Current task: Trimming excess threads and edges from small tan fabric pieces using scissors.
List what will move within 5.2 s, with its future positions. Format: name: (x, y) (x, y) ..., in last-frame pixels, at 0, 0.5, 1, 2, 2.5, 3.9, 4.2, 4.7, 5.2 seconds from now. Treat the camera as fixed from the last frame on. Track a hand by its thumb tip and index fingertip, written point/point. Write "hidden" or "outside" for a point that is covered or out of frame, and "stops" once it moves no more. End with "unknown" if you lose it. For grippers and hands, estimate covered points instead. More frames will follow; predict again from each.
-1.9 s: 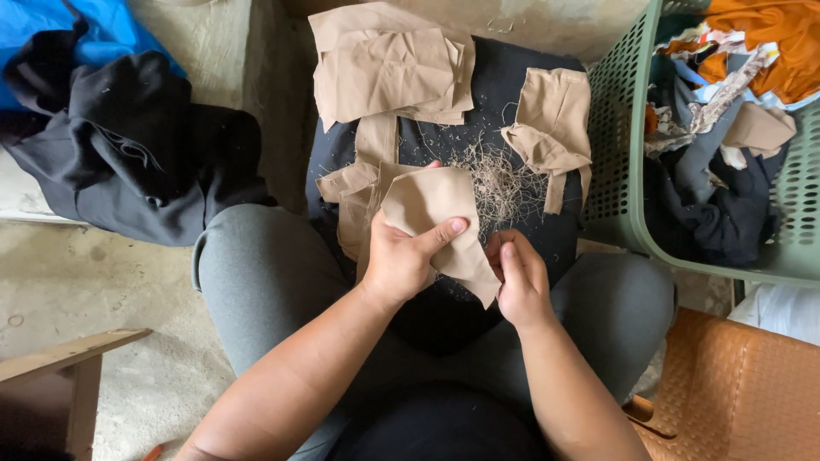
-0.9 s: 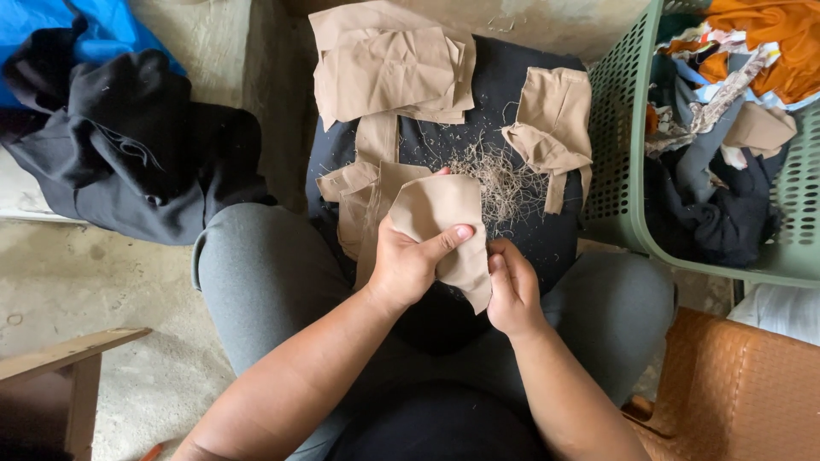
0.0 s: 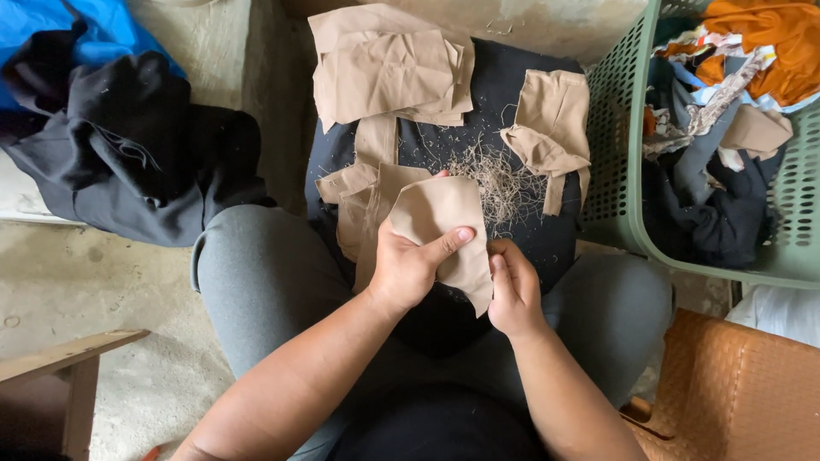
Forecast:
small tan fabric piece: (448, 236) (447, 236) (444, 231) (445, 218) (431, 214) (425, 212) (423, 210) (425, 214) (426, 218)
metal thread snips: (498, 265) (499, 264) (501, 263) (512, 241) (511, 249) (492, 250) stops
left hand: (476, 236)/(450, 186) (472, 234)/(447, 187) (461, 217)/(437, 198) (468, 232)/(463, 219) (478, 236)/(447, 204) (471, 238)/(447, 211) (468, 236)/(445, 212) (471, 236)/(448, 217) (477, 238)/(454, 217)
right hand: (499, 250)/(479, 262) (501, 252)/(480, 260) (505, 254)/(484, 259) (494, 247)/(492, 247) (520, 243)/(498, 238) (496, 252)/(488, 251) stops

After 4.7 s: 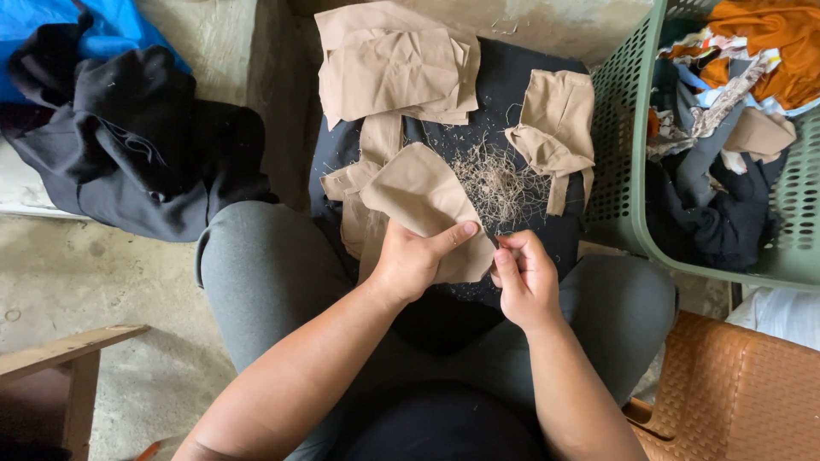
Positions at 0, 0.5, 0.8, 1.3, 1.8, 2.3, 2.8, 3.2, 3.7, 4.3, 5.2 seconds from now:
small tan fabric piece: (429, 211) (431, 215) (430, 215) (433, 217) (435, 222) (438, 224) (473, 254) (473, 291) (475, 268) (469, 247) (476, 274)
metal thread snips: (496, 247) (495, 246) (495, 246) (499, 245) (495, 245) (497, 241) (536, 233) (544, 236) (569, 229) (564, 230) (549, 240)
left hand: (474, 234)/(452, 215) (481, 236)/(458, 214) (480, 237)/(459, 215) (476, 237)/(456, 215) (485, 234)/(467, 212) (486, 235)/(471, 212) (503, 264)/(502, 244) (495, 307)/(476, 297) (465, 291)/(454, 282) (460, 214)/(466, 220) (478, 250)/(483, 231)
right hand: (501, 249)/(494, 246) (501, 250)/(497, 247) (502, 249)/(497, 248) (504, 249)/(499, 243) (502, 248)/(498, 243) (508, 247)/(501, 247) (538, 247)/(518, 222) (533, 254)/(526, 239) (518, 238)/(555, 240) (514, 237)/(551, 235) (500, 246)/(539, 253)

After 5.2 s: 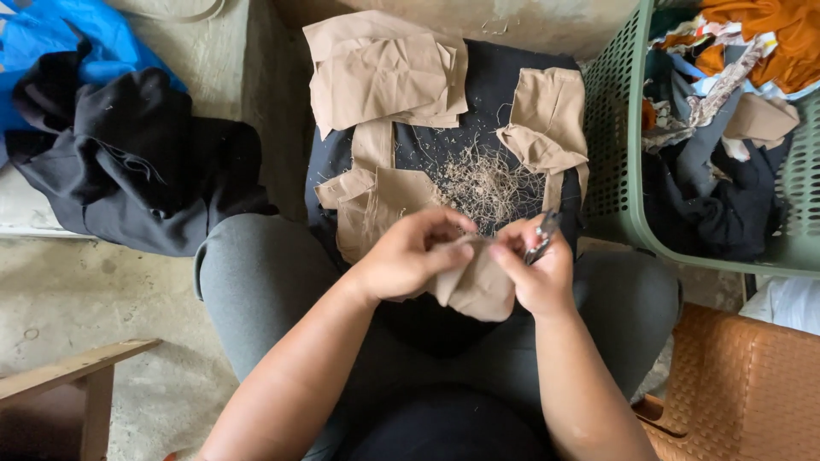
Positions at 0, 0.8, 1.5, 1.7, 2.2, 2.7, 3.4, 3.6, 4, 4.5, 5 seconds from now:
small tan fabric piece: (469, 275) (457, 233) (449, 241) (450, 239) (454, 234) (460, 238) (465, 245) (459, 239) (430, 221) (431, 225) (435, 227)
metal thread snips: (542, 238) (543, 233) (524, 239) (524, 240) (540, 236) (542, 237) (564, 225) (540, 234) (486, 248) (480, 248) (476, 247)
left hand: (468, 251)/(473, 232) (449, 221)/(454, 218) (475, 235)/(458, 229) (484, 241)/(461, 226) (472, 233)/(455, 221) (476, 241)/(462, 227) (481, 253)/(474, 229) (479, 240)/(468, 228) (450, 212)/(437, 205) (452, 217)/(437, 213) (452, 222)/(437, 221)
right hand: (493, 246)/(532, 251) (519, 245)/(531, 252) (495, 248)/(490, 242) (492, 246)/(489, 242) (503, 238)/(498, 238) (505, 235)/(502, 235) (529, 223)/(522, 223) (549, 224)/(520, 223) (493, 248)/(468, 245) (491, 246)/(463, 249) (487, 242)/(458, 251)

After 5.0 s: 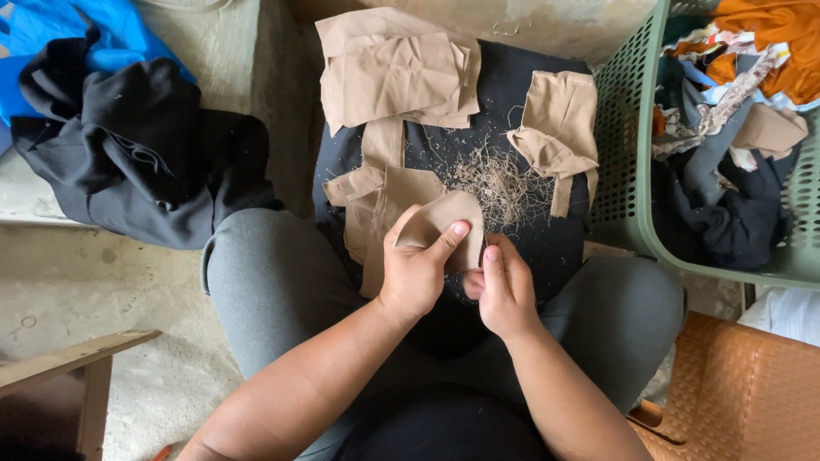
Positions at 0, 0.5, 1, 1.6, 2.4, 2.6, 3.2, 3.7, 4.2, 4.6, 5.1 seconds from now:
small tan fabric piece: (445, 229) (446, 229) (451, 230) (453, 232) (456, 234) (457, 234) (455, 235) (457, 236) stops
metal thread snips: (484, 251) (484, 252) (491, 252) (491, 253) (494, 252) stops
left hand: (462, 225)/(447, 223) (468, 223)/(452, 223) (469, 231)/(457, 226) (471, 231)/(462, 226) (474, 237)/(465, 230) (476, 238)/(466, 231) (469, 237)/(464, 236) stops
right hand: (496, 246)/(465, 254) (495, 247)/(468, 256) (503, 246)/(476, 252) (502, 245)/(477, 251) (507, 245)/(479, 251) (506, 245)/(478, 251) (504, 245)/(477, 253) (509, 244)/(481, 259) (508, 245)/(483, 260) stops

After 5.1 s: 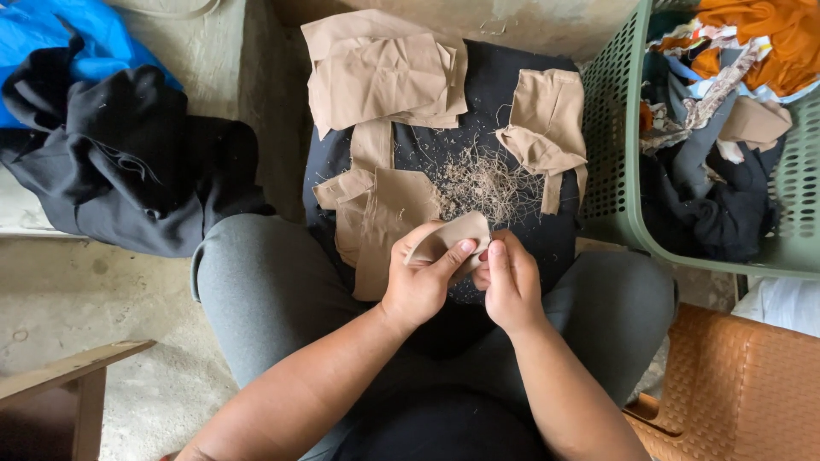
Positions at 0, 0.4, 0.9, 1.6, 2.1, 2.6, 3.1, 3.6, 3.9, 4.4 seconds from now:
small tan fabric piece: (451, 241) (451, 240) (449, 240) (429, 225) (431, 223) (431, 225) stops
metal thread snips: (489, 248) (491, 247) (489, 248) (506, 250) (508, 237) (487, 246) stops
left hand: (463, 239)/(460, 238) (466, 239)/(461, 238) (466, 240)/(461, 237) (431, 201)/(436, 198) (466, 225)/(449, 205) (473, 222)/(456, 215) (459, 226)/(441, 214) (462, 230)/(441, 216) stops
right hand: (501, 242)/(480, 261) (502, 241)/(480, 261) (499, 243)/(481, 263) (480, 250)/(485, 251) (511, 245)/(500, 232) (493, 254)/(489, 248) stops

